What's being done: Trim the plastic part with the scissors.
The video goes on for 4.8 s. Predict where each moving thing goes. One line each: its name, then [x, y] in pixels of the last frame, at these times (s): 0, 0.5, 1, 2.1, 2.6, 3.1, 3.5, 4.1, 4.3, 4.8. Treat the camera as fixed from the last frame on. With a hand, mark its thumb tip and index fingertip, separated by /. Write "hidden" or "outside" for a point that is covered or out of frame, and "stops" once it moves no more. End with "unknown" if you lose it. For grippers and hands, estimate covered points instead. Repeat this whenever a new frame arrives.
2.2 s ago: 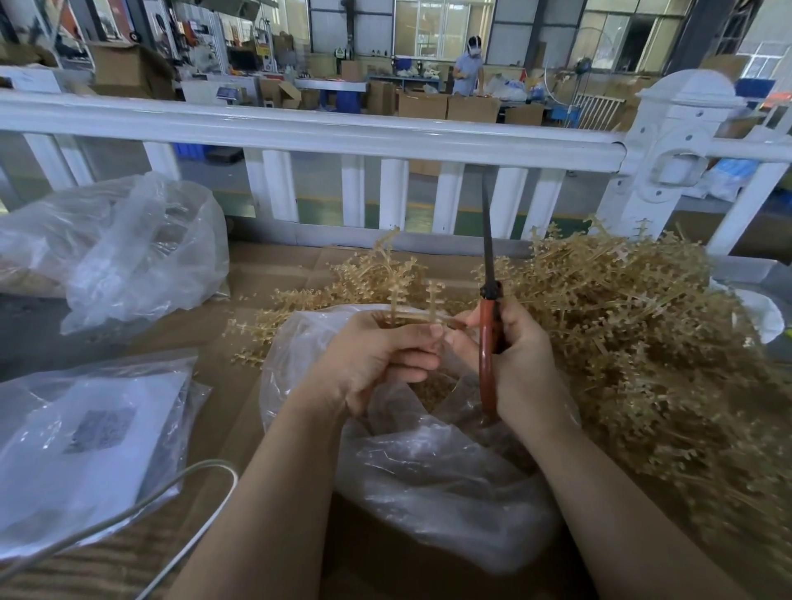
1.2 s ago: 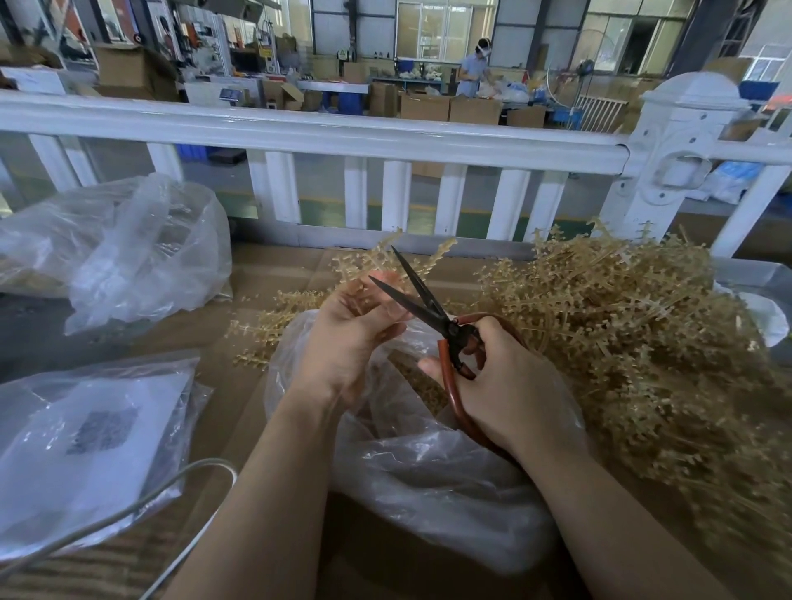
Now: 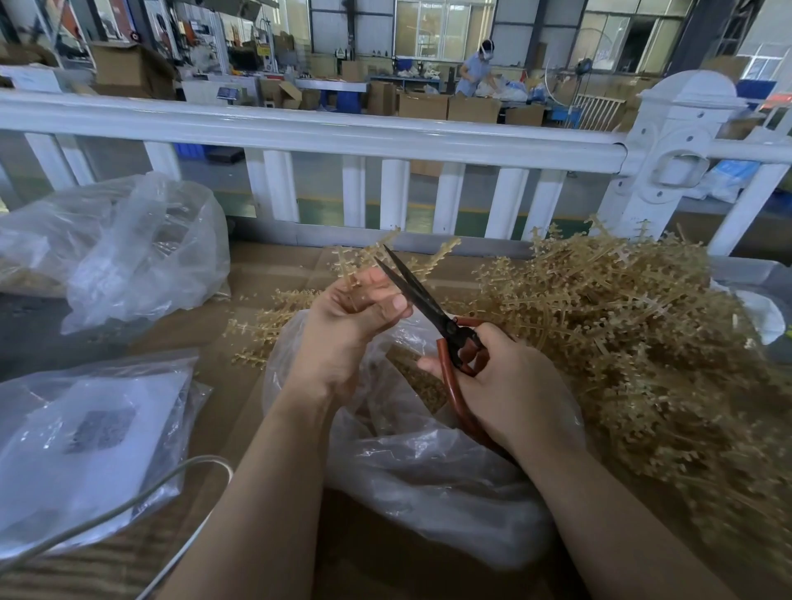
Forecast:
red-handled scissors: [453, 332] [457, 322] [452, 327] [452, 331] [452, 331] [454, 331] [451, 333] [443, 343] [442, 347] [451, 331]
tan plastic sprig: [406, 275] [403, 293] [410, 288] [413, 289] [409, 289] [405, 288] [412, 310] [390, 297] [372, 296] [408, 307]
left hand: [405, 306]/[400, 282] [419, 317]/[416, 306] [406, 305]/[409, 310] [402, 303]/[400, 307] [397, 299]/[394, 290] [383, 286]/[393, 288] [404, 305]/[407, 298] [368, 275]/[381, 283] [351, 285]/[359, 268] [378, 285]/[386, 292]
right hand: [422, 356]/[463, 360] [427, 346]/[448, 356] [420, 356]/[456, 348] [420, 355]/[473, 361] [427, 346]/[476, 360] [429, 352]/[469, 357] [425, 355]/[457, 349] [417, 365]/[445, 348] [415, 367]/[446, 354] [425, 353]/[456, 345]

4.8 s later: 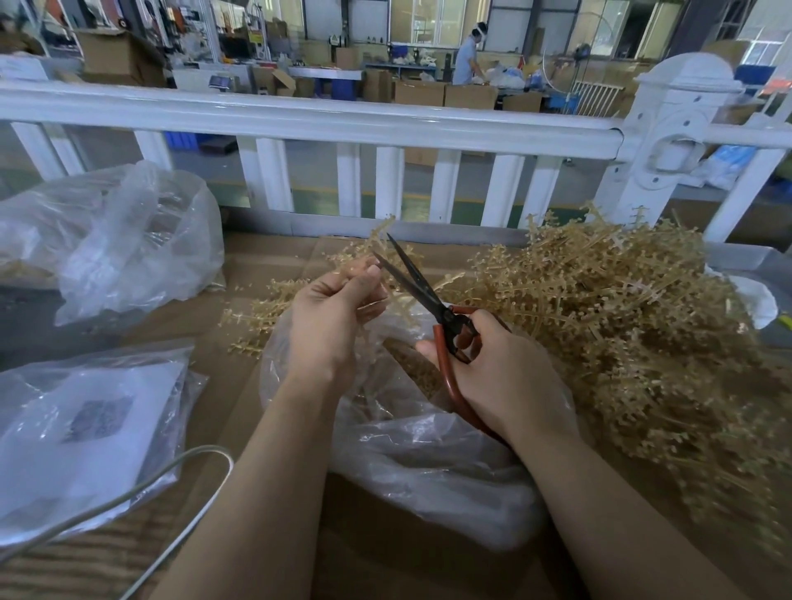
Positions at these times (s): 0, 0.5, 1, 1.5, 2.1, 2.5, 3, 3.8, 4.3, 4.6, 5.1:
left hand: [374, 273]/[382, 279] [389, 273]/[391, 266] [385, 276]/[381, 268] [398, 301]/[383, 257] [394, 302]/[384, 261] [393, 303]/[383, 262] [392, 302]/[385, 262] [393, 302]/[387, 262] [395, 304]/[388, 263] [395, 304]/[387, 257] [386, 288]/[391, 278]
right hand: [421, 340]/[452, 333] [430, 330]/[458, 338] [417, 345]/[461, 339] [420, 343]/[474, 340] [418, 343]/[475, 342] [419, 339]/[475, 341] [417, 350]/[468, 350] [417, 351]/[460, 348] [423, 353]/[445, 331] [423, 349]/[450, 336] [421, 343]/[460, 347]

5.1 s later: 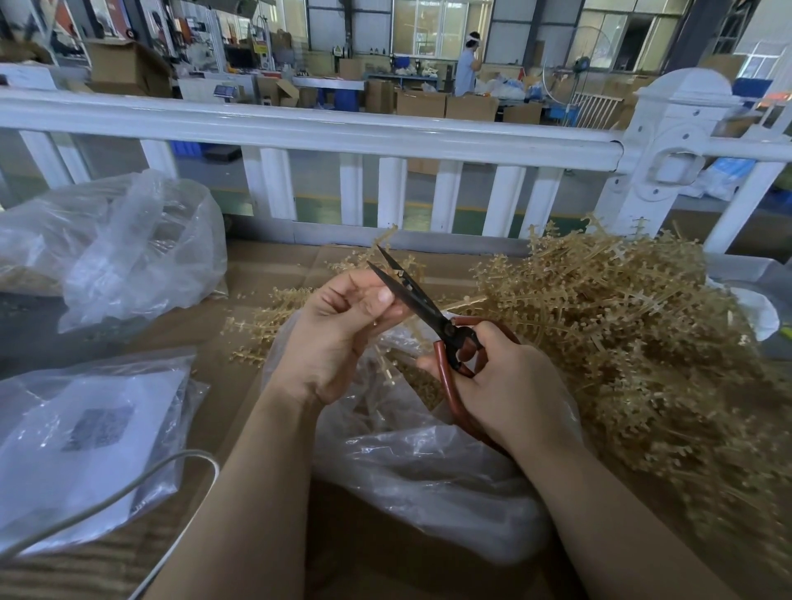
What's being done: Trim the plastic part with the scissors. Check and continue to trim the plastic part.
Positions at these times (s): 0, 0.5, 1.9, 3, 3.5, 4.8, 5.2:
red-handled scissors: [449, 332] [450, 335] [462, 323] [455, 330] [454, 330] [472, 314] [457, 326]
tan plastic sprig: [406, 319] [409, 317] [415, 315] [418, 322] [417, 322] [420, 308] [417, 308]
left hand: [390, 298]/[396, 288] [393, 296]/[393, 296] [393, 288]/[403, 282] [400, 297]/[417, 293] [399, 298]/[412, 310] [387, 288]/[393, 276] [374, 287]/[381, 285]
right hand: [425, 354]/[464, 357] [424, 354]/[451, 333] [438, 341]/[470, 345] [435, 346]/[477, 350] [440, 347]/[478, 360] [448, 334]/[459, 356] [435, 347]/[446, 361]

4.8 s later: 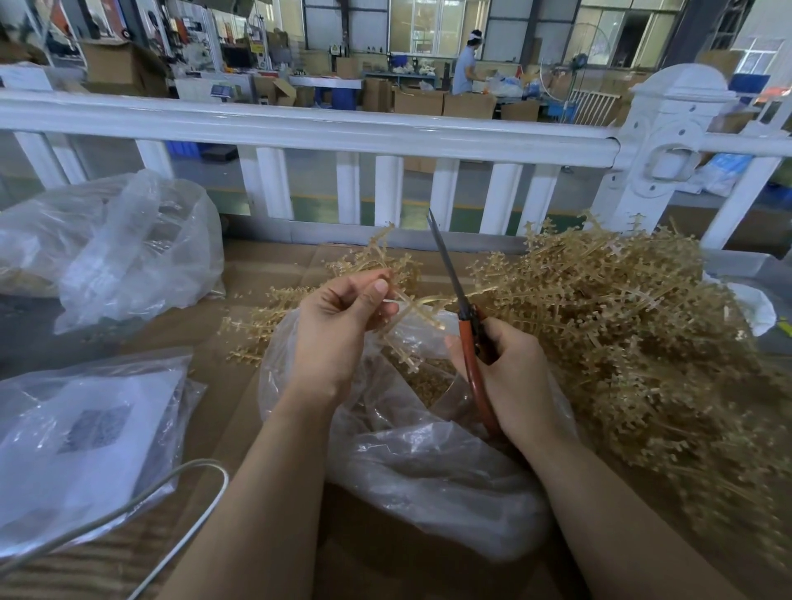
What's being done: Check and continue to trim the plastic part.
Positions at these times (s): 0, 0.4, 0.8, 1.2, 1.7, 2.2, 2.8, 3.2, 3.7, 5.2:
red-handled scissors: [467, 312] [451, 323] [456, 320] [505, 302] [487, 298] [458, 320] [450, 328] stops
tan plastic sprig: [415, 306] [412, 306] [429, 320] [444, 307] [433, 303] [395, 273] [393, 265] [387, 261] [385, 260] [398, 269]
left hand: [382, 286]/[388, 274] [369, 286]/[375, 283] [401, 299]/[406, 292] [429, 332]/[422, 307] [419, 311]/[425, 312] [395, 299]/[397, 284] [401, 301]/[402, 278] [401, 299]/[400, 278] [396, 298]/[393, 286] [405, 313]/[405, 304]
right hand: [443, 331]/[453, 353] [429, 345]/[440, 358] [436, 343]/[442, 355] [469, 320]/[467, 345] [454, 320]/[457, 333] [426, 337]/[454, 345] [420, 350]/[463, 342] [422, 352]/[467, 352] stops

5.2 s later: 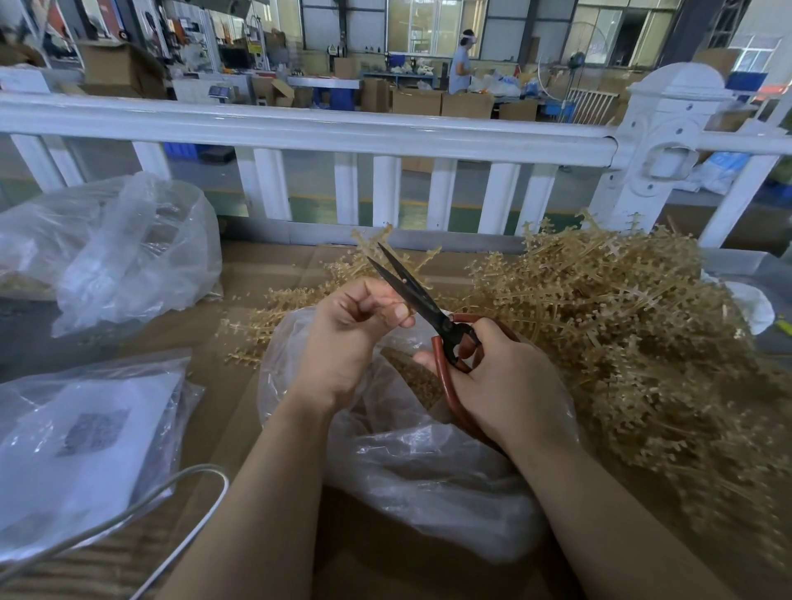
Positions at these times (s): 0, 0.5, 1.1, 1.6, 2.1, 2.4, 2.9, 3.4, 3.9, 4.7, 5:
tan plastic sprig: [396, 270] [392, 279] [391, 269] [398, 264] [398, 263] [408, 261] [391, 267] [397, 265] [405, 294] [420, 278] [406, 278]
left hand: [404, 314]/[404, 305] [383, 281]/[383, 301] [384, 293]/[394, 288] [385, 293]/[396, 284] [383, 295]/[389, 289] [390, 298]/[397, 294] [392, 303]/[396, 305] [389, 298]/[392, 296] [363, 276]/[378, 287] [393, 302]/[402, 298] [391, 305]/[400, 296]

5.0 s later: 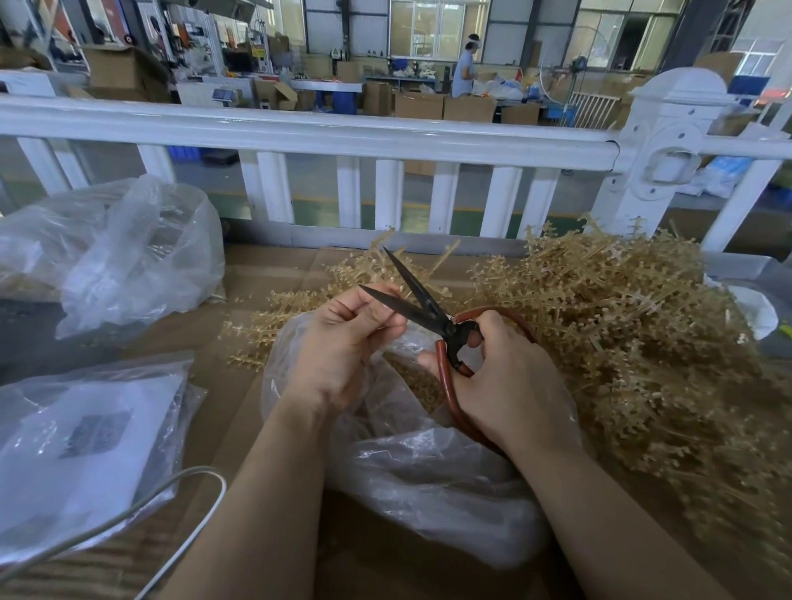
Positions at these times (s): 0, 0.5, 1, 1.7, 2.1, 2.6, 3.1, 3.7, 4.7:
tan plastic sprig: [408, 282] [414, 288] [412, 288] [418, 294] [419, 294] [420, 292] [411, 295] [409, 293] [414, 300]
left hand: [393, 309]/[402, 300] [401, 317]/[406, 317] [400, 318]/[407, 313] [400, 312]/[410, 309] [404, 314]/[410, 313] [406, 314]/[413, 307] [390, 304]/[398, 299] [387, 301]/[397, 302] [398, 317]/[407, 311]

